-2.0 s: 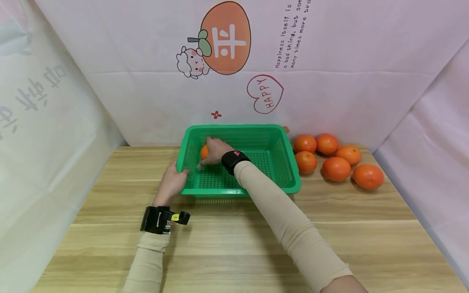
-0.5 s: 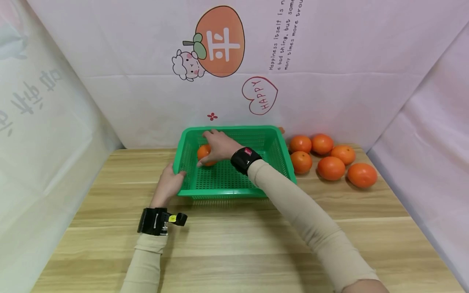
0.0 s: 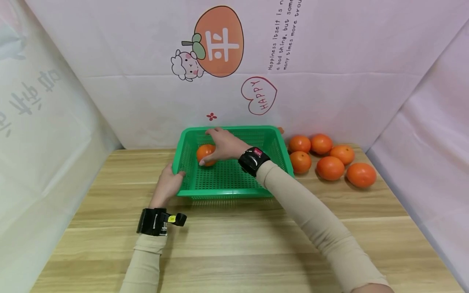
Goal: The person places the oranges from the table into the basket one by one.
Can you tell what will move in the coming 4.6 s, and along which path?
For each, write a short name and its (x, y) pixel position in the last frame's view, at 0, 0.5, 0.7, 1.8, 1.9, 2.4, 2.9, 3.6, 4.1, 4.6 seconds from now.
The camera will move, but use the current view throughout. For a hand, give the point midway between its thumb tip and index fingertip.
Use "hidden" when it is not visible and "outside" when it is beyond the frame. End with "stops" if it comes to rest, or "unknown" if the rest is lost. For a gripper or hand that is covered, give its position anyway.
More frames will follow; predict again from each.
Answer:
right hand: (207, 147) (213, 143) (215, 142) (232, 133) (234, 132) (248, 132) (264, 133) (281, 136) (297, 139) (308, 145)

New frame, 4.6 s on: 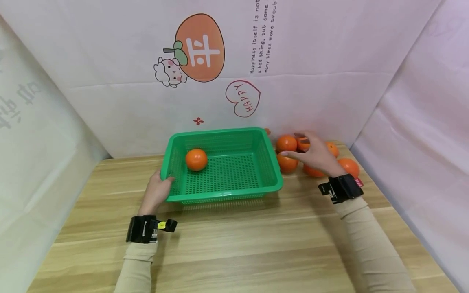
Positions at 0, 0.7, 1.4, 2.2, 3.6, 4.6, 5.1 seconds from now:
orange: (347, 170) (347, 170) (347, 170) (347, 170) (354, 168) (353, 167) (353, 162)
right hand: (292, 144) (303, 147) (328, 148) (340, 155) (351, 165) (351, 165) (352, 160)

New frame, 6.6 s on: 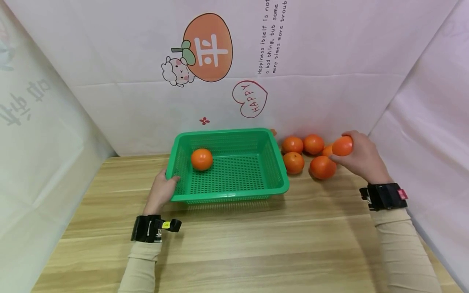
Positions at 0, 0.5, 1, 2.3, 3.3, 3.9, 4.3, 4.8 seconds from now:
orange: (344, 147) (335, 144) (320, 143) (276, 151) (249, 150) (231, 158) (223, 162) (212, 167)
right hand: (340, 146) (324, 148) (312, 147) (271, 152) (244, 153) (228, 162) (220, 165) (210, 171)

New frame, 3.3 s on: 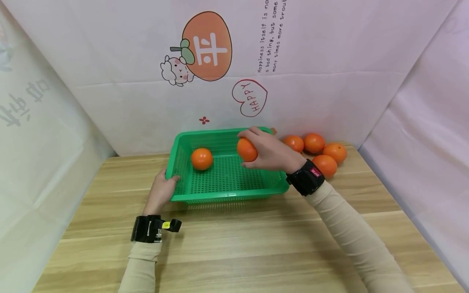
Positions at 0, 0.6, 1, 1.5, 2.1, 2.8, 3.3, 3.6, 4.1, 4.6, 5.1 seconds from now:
orange: (248, 150) (231, 157) (223, 161) (212, 166) (204, 172) (198, 176) (196, 180) (196, 182) stops
right hand: (244, 152) (228, 162) (220, 165) (210, 171) (203, 178) (197, 181) (196, 184) (196, 183) (197, 181) (194, 181) (194, 177)

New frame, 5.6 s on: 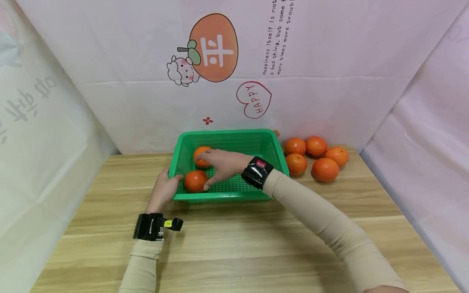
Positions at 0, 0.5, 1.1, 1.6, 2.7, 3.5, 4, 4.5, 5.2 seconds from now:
right hand: (204, 173) (220, 165) (234, 160) (250, 153) (293, 148) (309, 154) (315, 160) (311, 160) (309, 168)

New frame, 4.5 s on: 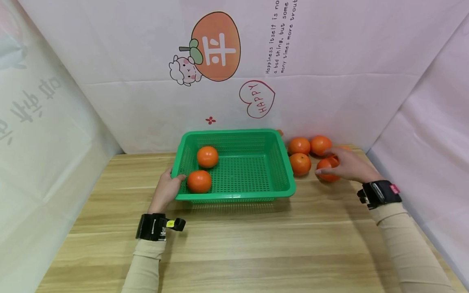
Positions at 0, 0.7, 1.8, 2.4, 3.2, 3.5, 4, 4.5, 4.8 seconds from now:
orange: (328, 169) (326, 169) (324, 169) (327, 164) (325, 159) (322, 157) (314, 153) (301, 147) (296, 146)
right hand: (316, 160) (313, 168) (315, 174) (318, 170) (315, 155) (312, 155) (303, 154) (297, 149) (292, 146)

